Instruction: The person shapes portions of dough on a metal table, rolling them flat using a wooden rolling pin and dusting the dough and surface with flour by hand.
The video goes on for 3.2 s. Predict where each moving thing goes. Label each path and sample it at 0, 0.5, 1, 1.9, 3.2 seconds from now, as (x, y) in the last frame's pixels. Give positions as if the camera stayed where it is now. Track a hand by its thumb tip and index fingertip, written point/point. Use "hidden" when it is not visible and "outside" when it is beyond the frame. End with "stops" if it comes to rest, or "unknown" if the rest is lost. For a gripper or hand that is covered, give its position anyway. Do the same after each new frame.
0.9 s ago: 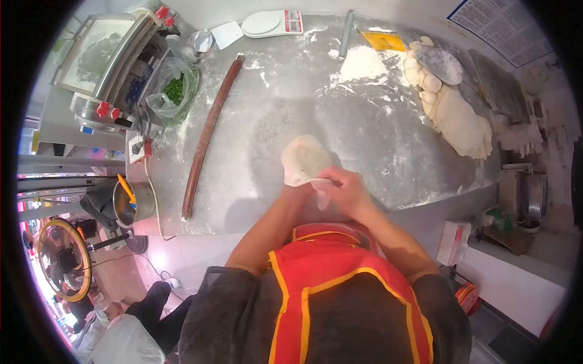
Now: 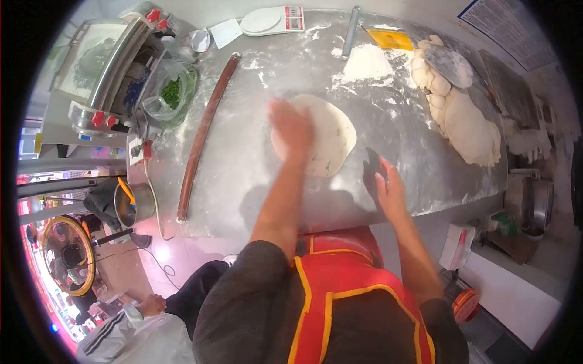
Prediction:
large pale dough sheet: (466, 126) (466, 126) (466, 126) (484, 128) (337, 119)
left hand: (317, 117)/(298, 102) (291, 123)/(283, 104) (287, 131)/(283, 115) (482, 134)/(483, 125) (326, 110)/(309, 104)
right hand: (381, 175)/(383, 158) (309, 131)/(317, 109) (344, 151)/(347, 130) (486, 135)/(490, 134) (367, 137)/(362, 131)

